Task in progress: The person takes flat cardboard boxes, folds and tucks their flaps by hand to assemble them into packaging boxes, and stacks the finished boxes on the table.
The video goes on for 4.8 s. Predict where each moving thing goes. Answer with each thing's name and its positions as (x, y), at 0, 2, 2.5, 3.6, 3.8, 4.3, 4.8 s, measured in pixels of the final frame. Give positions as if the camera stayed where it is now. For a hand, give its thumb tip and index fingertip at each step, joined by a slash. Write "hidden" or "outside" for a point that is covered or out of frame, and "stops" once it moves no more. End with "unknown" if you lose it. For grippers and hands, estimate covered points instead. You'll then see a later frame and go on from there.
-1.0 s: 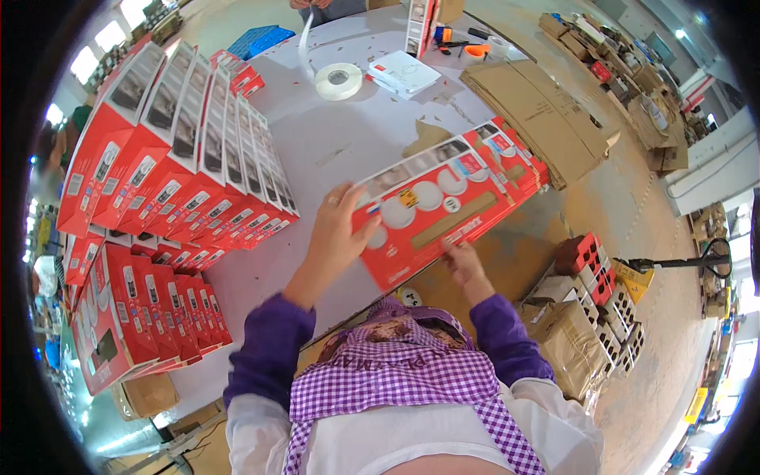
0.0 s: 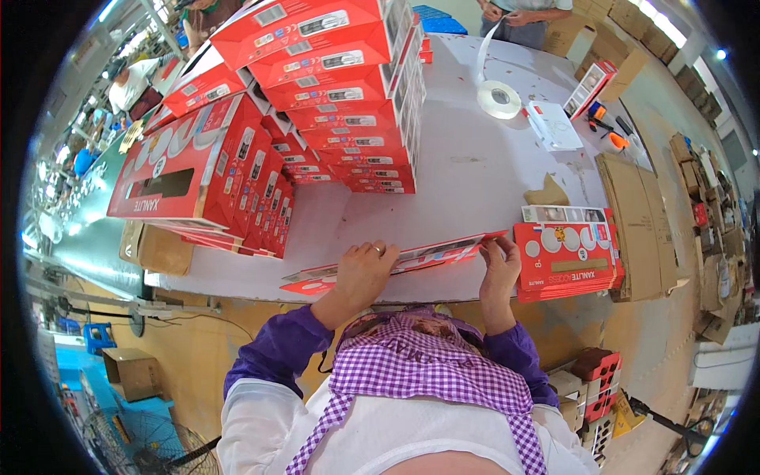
red Xanlite packaging box: (404, 260) (420, 245) (424, 248) (422, 251) (410, 252) (428, 258) (460, 253)
left hand: (392, 264)/(389, 255) (366, 207)/(357, 192) (369, 196)/(377, 188) (389, 242)/(388, 217) (383, 230)/(373, 220) (382, 262)/(384, 210) (436, 255)/(442, 185)
right hand: (492, 239)/(498, 234) (482, 201)/(487, 182) (479, 189)/(465, 173) (453, 209)/(465, 203) (441, 217)/(454, 207) (471, 219)/(475, 223) (492, 259)/(501, 216)

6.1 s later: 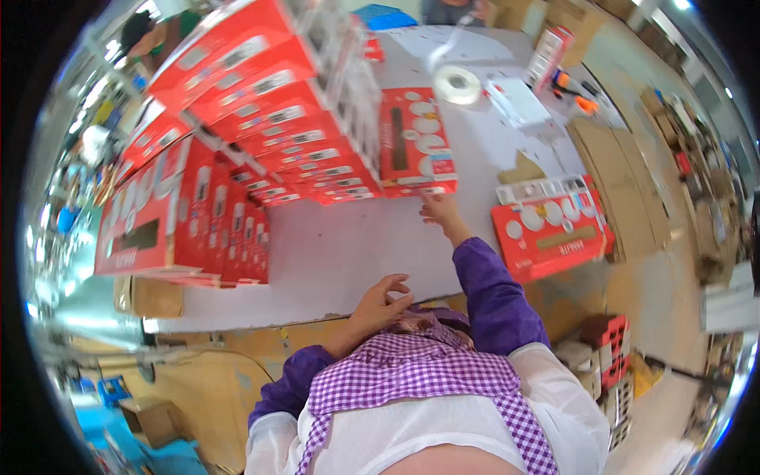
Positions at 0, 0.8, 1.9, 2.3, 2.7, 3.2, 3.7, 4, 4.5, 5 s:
red Xanlite packaging box: (550, 228) (554, 246) (399, 255) (398, 269) (436, 232) (382, 251) (380, 249) (384, 256) (396, 267) (409, 269)
left hand: (408, 298)/(404, 277) (462, 256)/(460, 229) (391, 263)/(400, 224) (410, 282)/(417, 241) (405, 238)/(387, 184) (334, 197)/(341, 177) (336, 194)/(323, 176) (342, 201)/(352, 192) (380, 211)/(373, 194) (403, 244)/(380, 225)
right hand: (426, 191)/(428, 195) (515, 272)/(513, 270) (472, 229)/(469, 225) (467, 243)/(468, 258) (519, 204)/(518, 190) (457, 196)/(449, 186) (449, 203)/(453, 183) (458, 204)/(450, 186) (440, 225)/(439, 212) (438, 240)/(446, 223)

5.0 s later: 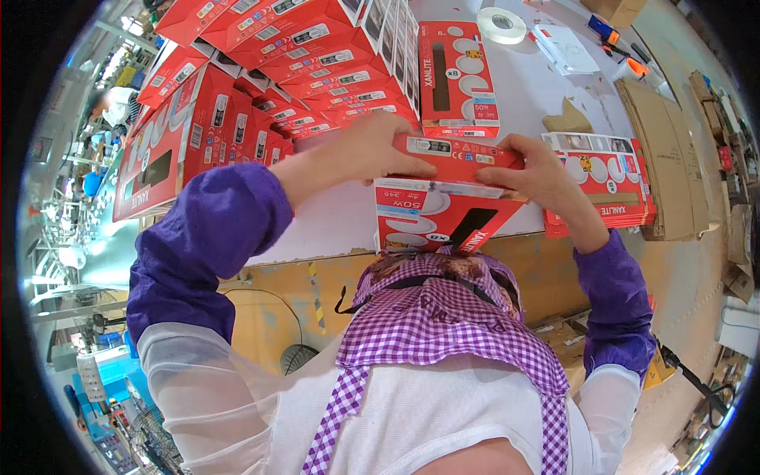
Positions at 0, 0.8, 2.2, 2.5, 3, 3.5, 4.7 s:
red Xanlite packaging box: (445, 197) (450, 173) (569, 143) (500, 55) (435, 54) stops
red Xanlite packaging box: (600, 180) (600, 180) (600, 180) (600, 180) (600, 180) (600, 180) (423, 201)
left hand: (440, 171)/(416, 151) (414, 198)/(422, 139) (455, 192)/(458, 136) (436, 209)/(438, 186) (410, 237)/(412, 217) (475, 243)/(475, 225) (426, 171)/(421, 161)
right hand: (480, 173)/(489, 158) (501, 169)/(500, 170) (662, 170)/(667, 145) (545, 107)/(540, 108) (517, 147)/(531, 146) (596, 222)/(596, 213) (523, 161)/(522, 152)

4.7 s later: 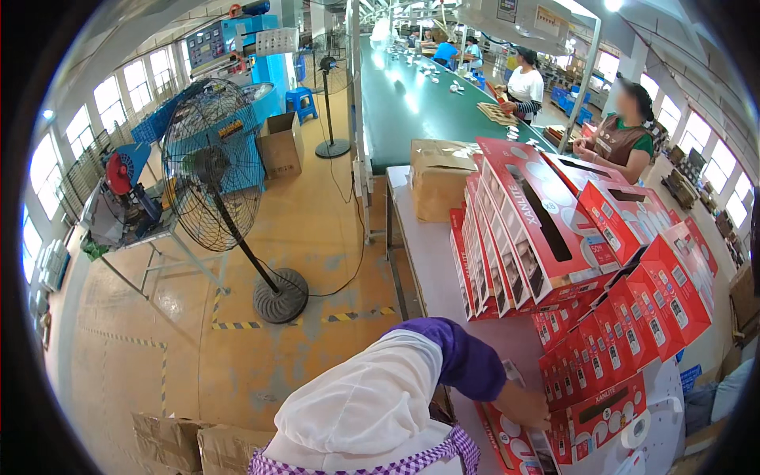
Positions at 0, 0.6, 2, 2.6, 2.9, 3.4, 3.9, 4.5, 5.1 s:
red Xanlite packaging box: (517, 437) (507, 429) (538, 408) (543, 424) (552, 427) (537, 427) (526, 427) (519, 427) (516, 431)
left hand: (529, 428)/(536, 422) (518, 426)/(528, 422) (543, 451)/(581, 434) (558, 409)/(569, 379) (590, 380)/(591, 374) (582, 391)/(585, 389) (574, 383)/(586, 386) (578, 405)/(569, 389) (569, 416)/(561, 405)
right hand: outside (559, 472)/(559, 466) (614, 442)/(609, 427) (596, 451)/(605, 444) (594, 448)/(604, 442) (597, 451)/(605, 441) (597, 443)/(606, 430) (587, 436)/(590, 430) (575, 445)/(576, 439)

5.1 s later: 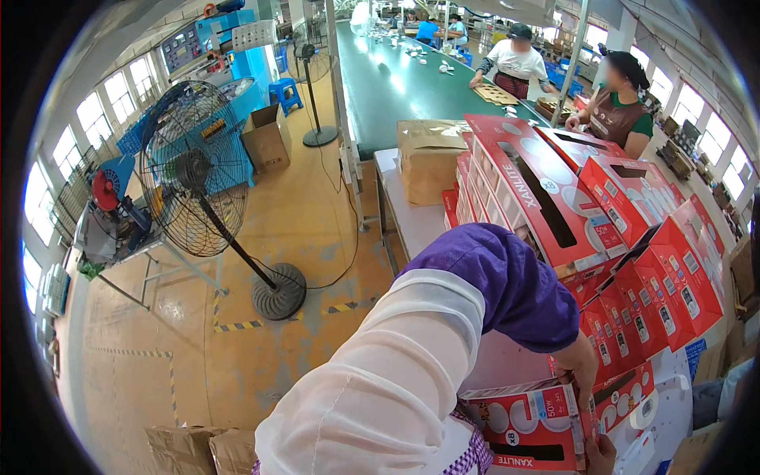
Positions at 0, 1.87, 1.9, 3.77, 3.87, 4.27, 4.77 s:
red Xanlite packaging box: (528, 425) (543, 467) (547, 467) (640, 401) stops
red Xanlite packaging box: outside outside outside outside outside outside (574, 466)
left hand: (584, 413)/(576, 400) (544, 473)/(582, 464) outside/(589, 465) outside outside (529, 472)/(548, 464) (575, 459)/(595, 445)
right hand: (587, 442)/(589, 436) outside/(586, 469) outside/(589, 474) outside outside outside outside

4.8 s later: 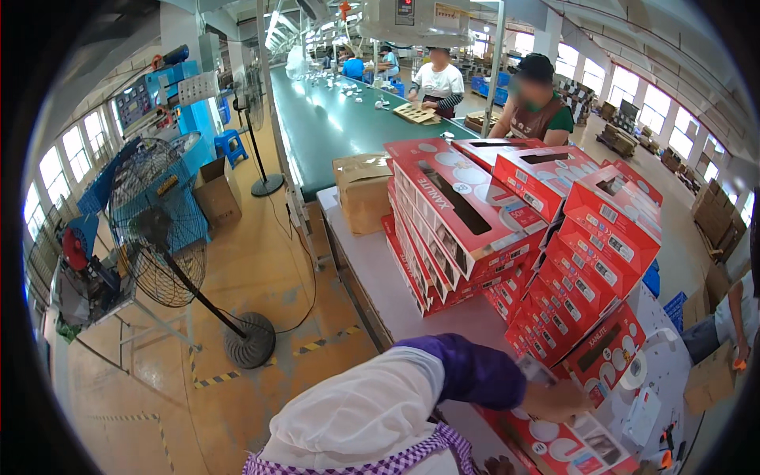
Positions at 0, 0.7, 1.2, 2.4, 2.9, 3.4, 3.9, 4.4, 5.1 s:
red Xanlite packaging box: (558, 430) (484, 392) (468, 386) (540, 402) (558, 396) (548, 395) (545, 397) (550, 399) (546, 393)
left hand: (564, 427)/(580, 408) (500, 402)/(508, 394) (496, 436)/(522, 424) (560, 413)/(586, 375) (562, 369)/(570, 348) (545, 350)/(553, 341) (544, 359)/(556, 362) (538, 396)/(533, 377) (513, 388)/(515, 381)
right hand: outside/(513, 470) (496, 459)/(523, 442) (499, 459)/(518, 445) outside/(595, 463) (598, 415)/(598, 407) (583, 414)/(588, 404) (579, 417)/(577, 408) (548, 421)/(550, 421) (540, 420)/(543, 420)

